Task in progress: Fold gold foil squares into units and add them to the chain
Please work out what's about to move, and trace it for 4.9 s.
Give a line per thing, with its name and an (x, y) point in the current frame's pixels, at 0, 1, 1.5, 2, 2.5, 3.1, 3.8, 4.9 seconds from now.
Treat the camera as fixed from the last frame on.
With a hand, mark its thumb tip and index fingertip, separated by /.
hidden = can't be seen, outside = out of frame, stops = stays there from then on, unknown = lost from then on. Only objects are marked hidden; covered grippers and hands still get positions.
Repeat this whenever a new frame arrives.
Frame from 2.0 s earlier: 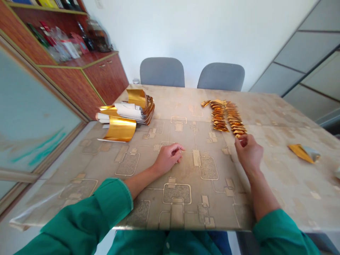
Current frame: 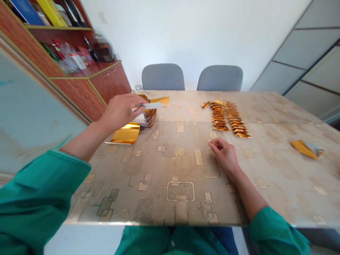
gold foil square with white backing: (156, 103) (191, 157) (193, 161) (193, 163) stops
left hand: (145, 106)/(145, 106) (178, 154)/(184, 149) (183, 169)/(187, 171) (195, 190)/(198, 168) (194, 200)/(198, 171) (194, 200)/(198, 172) (193, 199)/(201, 176) (184, 195)/(189, 175)
right hand: (209, 143)/(210, 146) (199, 166)/(197, 168) (197, 159)/(202, 164) (198, 161)/(203, 164) (201, 155)/(205, 161) (201, 154)/(204, 158) (206, 180)/(202, 173) (207, 181)/(202, 175)

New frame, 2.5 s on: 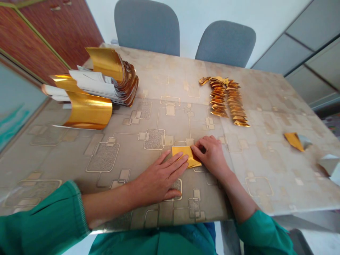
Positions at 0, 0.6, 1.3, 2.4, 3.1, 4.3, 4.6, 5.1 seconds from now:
gold foil square with white backing: (185, 157) (185, 156) (185, 157) (185, 157) (184, 156) (178, 152) (178, 151) (179, 149)
left hand: (181, 195)/(188, 165) (181, 195)/(188, 166) (180, 194)/(191, 170) (169, 192)/(177, 169) (178, 171)/(177, 169) (171, 160)/(169, 161) (172, 162)/(169, 162) (170, 151)/(169, 153)
right hand: (193, 145)/(197, 152) (193, 144)/(197, 149) (196, 176)/(192, 168) (198, 178)/(192, 170) (195, 175)/(191, 170) (179, 167)/(183, 161) (183, 162)/(182, 162) (188, 152)/(188, 155)

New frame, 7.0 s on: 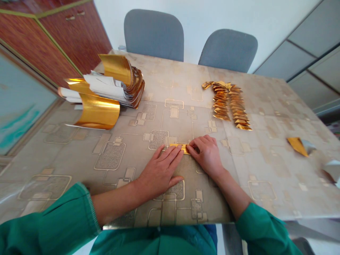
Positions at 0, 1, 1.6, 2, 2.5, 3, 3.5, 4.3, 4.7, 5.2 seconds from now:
gold foil square with white backing: (181, 149) (184, 149) (182, 149) (179, 148) (179, 147) (172, 143) (181, 145) (182, 153) (180, 152) (179, 150)
left hand: (184, 178)/(184, 153) (182, 176)/(183, 154) (169, 173)/(174, 154) (170, 170)/(174, 153) (175, 168)/(180, 153) (162, 163)/(165, 149) (169, 164)/(176, 153) (177, 161)/(177, 155) (176, 164)/(173, 162) (174, 158)/(169, 158)
right hand: (189, 145)/(192, 149) (188, 162)/(186, 155) (185, 153)/(187, 156) (183, 149)/(188, 152) (186, 147)/(191, 148) (197, 146)/(196, 147) (188, 147)/(189, 139) (194, 160)/(192, 162) (188, 161)/(188, 160) (187, 153)/(190, 155)

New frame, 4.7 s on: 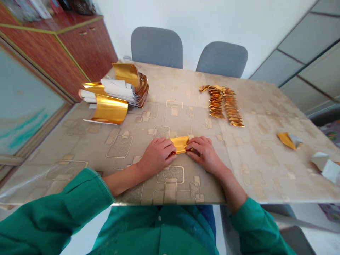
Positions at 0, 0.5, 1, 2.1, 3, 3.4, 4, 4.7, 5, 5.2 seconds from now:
left hand: (176, 155)/(174, 153) (174, 149)/(170, 150) (172, 148)/(169, 150) (177, 155)/(180, 153) (170, 161)/(174, 153) (170, 161)/(173, 153) (173, 151)/(175, 146) (173, 156)/(174, 155) (171, 156)/(171, 157) (170, 153)/(172, 153)
right hand: (187, 152)/(187, 151) (186, 146)/(189, 148) (186, 145)/(188, 147) (192, 143)/(192, 145) (189, 146)/(187, 145) (188, 143)/(188, 143) (186, 140)/(185, 139) (186, 148)/(183, 145) (186, 150)/(183, 150) (188, 152)/(182, 151)

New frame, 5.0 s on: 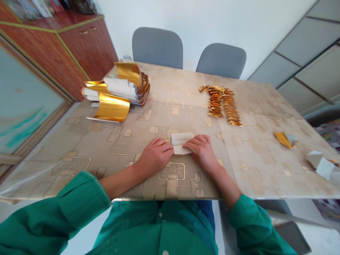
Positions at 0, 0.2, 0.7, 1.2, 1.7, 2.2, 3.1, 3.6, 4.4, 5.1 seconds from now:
left hand: (172, 153)/(172, 154) (172, 150)/(173, 151) (176, 157)/(178, 151) (176, 155)/(178, 152) (177, 140)/(175, 137) (173, 141)/(179, 140) (174, 152)/(181, 147) (175, 153)/(177, 147) (172, 149)/(180, 148) (179, 142)/(180, 145)
right hand: (186, 148)/(183, 148) (188, 150)/(182, 149) (198, 152)/(190, 146) (190, 154)/(182, 149) (185, 146)/(186, 143) (187, 146)/(187, 136) (191, 147)/(186, 138) (189, 153)/(180, 145) (184, 147)/(185, 143) (186, 145)/(185, 143)

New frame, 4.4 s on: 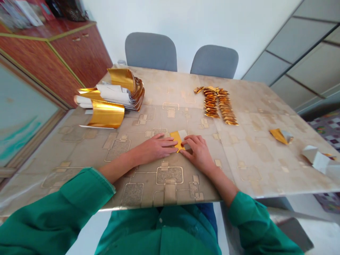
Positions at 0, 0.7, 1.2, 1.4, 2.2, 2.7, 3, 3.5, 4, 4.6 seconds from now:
left hand: (169, 152)/(177, 151) (176, 145)/(177, 147) (174, 145)/(176, 149) (175, 146)/(176, 149) (177, 144)/(176, 145) (180, 145)/(175, 144) (179, 145)/(174, 144) (179, 145)/(174, 142) (178, 144)/(173, 142) (176, 144)/(176, 144)

